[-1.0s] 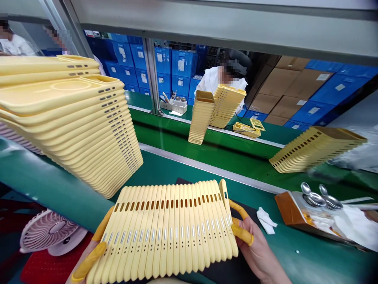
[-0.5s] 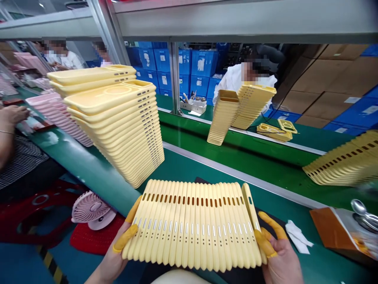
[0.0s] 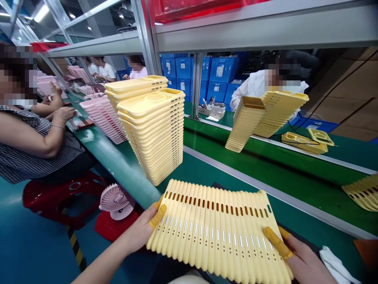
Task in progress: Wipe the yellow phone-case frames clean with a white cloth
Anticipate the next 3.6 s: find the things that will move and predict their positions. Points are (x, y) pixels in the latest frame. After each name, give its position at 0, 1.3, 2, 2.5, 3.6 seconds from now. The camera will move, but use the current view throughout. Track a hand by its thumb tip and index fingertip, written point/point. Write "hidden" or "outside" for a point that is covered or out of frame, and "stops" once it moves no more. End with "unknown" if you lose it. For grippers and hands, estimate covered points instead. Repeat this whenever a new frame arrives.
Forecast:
stack of yellow phone-case frames: (217, 230) (245, 250) (245, 249) (236, 250) (250, 245)
left hand: (169, 210)/(175, 201) (211, 247)/(215, 211) (219, 259)/(221, 223) (190, 211)/(194, 214) (198, 234)/(205, 204)
right hand: (273, 245)/(267, 234) (310, 272)/(308, 264) (307, 269)/(301, 256) (306, 245)/(298, 243) (327, 260)/(307, 245)

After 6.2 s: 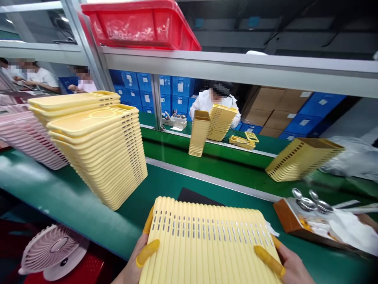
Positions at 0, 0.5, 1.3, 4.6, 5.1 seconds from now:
stack of yellow phone-case frames: (210, 245) (208, 251) (217, 254) (208, 239) (210, 242)
left hand: (156, 239)/(157, 212) (161, 236)/(157, 211) (162, 229)/(164, 206) (166, 222)/(164, 215) unknown
right hand: (258, 252)/(251, 236) (261, 256)/(252, 234) (256, 255)/(255, 233) (263, 248)/(248, 226) (271, 264)/(253, 227)

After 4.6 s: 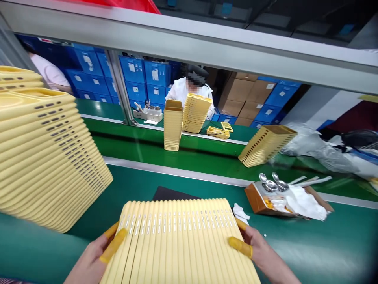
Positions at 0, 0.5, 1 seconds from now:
stack of yellow phone-case frames: (179, 245) (180, 248) (182, 257)
right hand: (232, 242)/(220, 219) (238, 257)/(224, 220) (240, 266)/(227, 226)

